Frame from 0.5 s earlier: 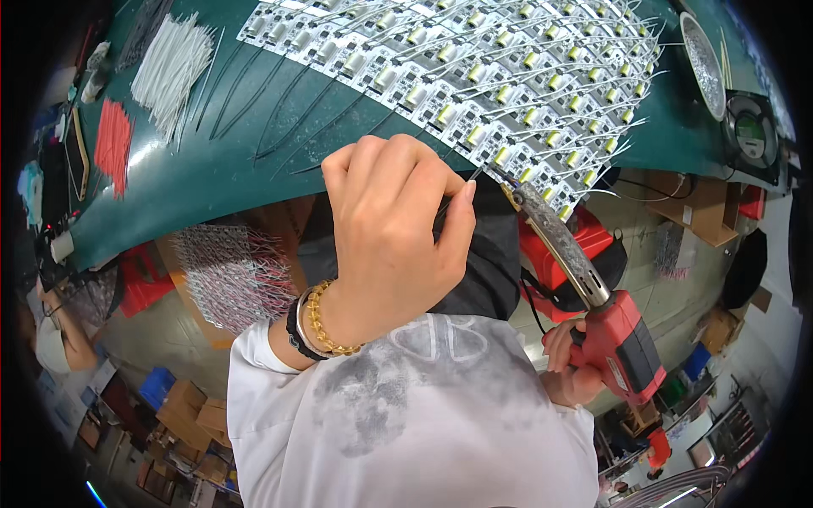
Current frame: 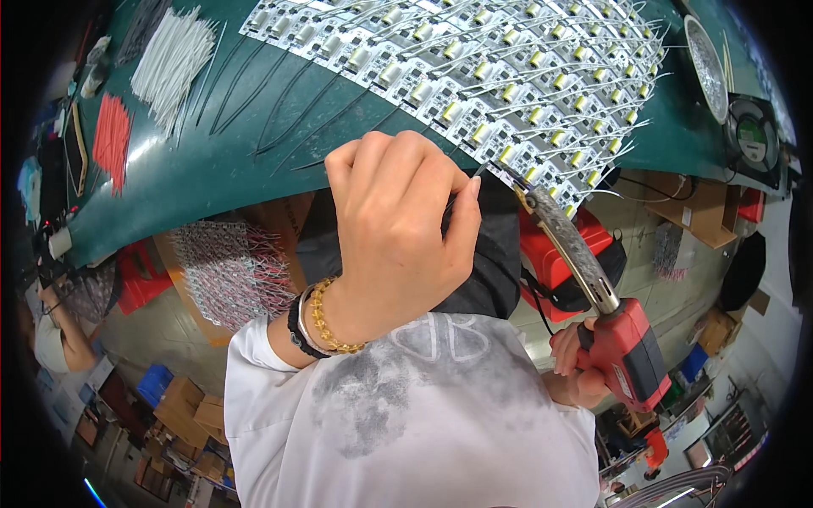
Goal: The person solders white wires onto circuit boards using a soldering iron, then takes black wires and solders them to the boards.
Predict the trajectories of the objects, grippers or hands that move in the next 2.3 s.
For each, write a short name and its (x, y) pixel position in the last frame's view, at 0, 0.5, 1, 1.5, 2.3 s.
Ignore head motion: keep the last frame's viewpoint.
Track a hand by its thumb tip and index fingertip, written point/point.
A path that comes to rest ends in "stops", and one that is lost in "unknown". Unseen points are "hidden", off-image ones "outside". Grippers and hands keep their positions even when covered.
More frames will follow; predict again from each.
red soldering gun: (612, 317) (623, 318) (602, 317) (613, 326) (601, 332)
thin black wires: (479, 173) (476, 171) (503, 192) (499, 192) (521, 212)
left hand: (458, 183)/(453, 189) (459, 185)/(453, 191) (479, 202)/(479, 211) (477, 201)/(477, 208) (498, 222)/(500, 226)
right hand: (574, 371)/(582, 336) (593, 410)/(584, 325) (567, 371)/(574, 364) (597, 400)/(591, 323) (573, 377)/(572, 371)

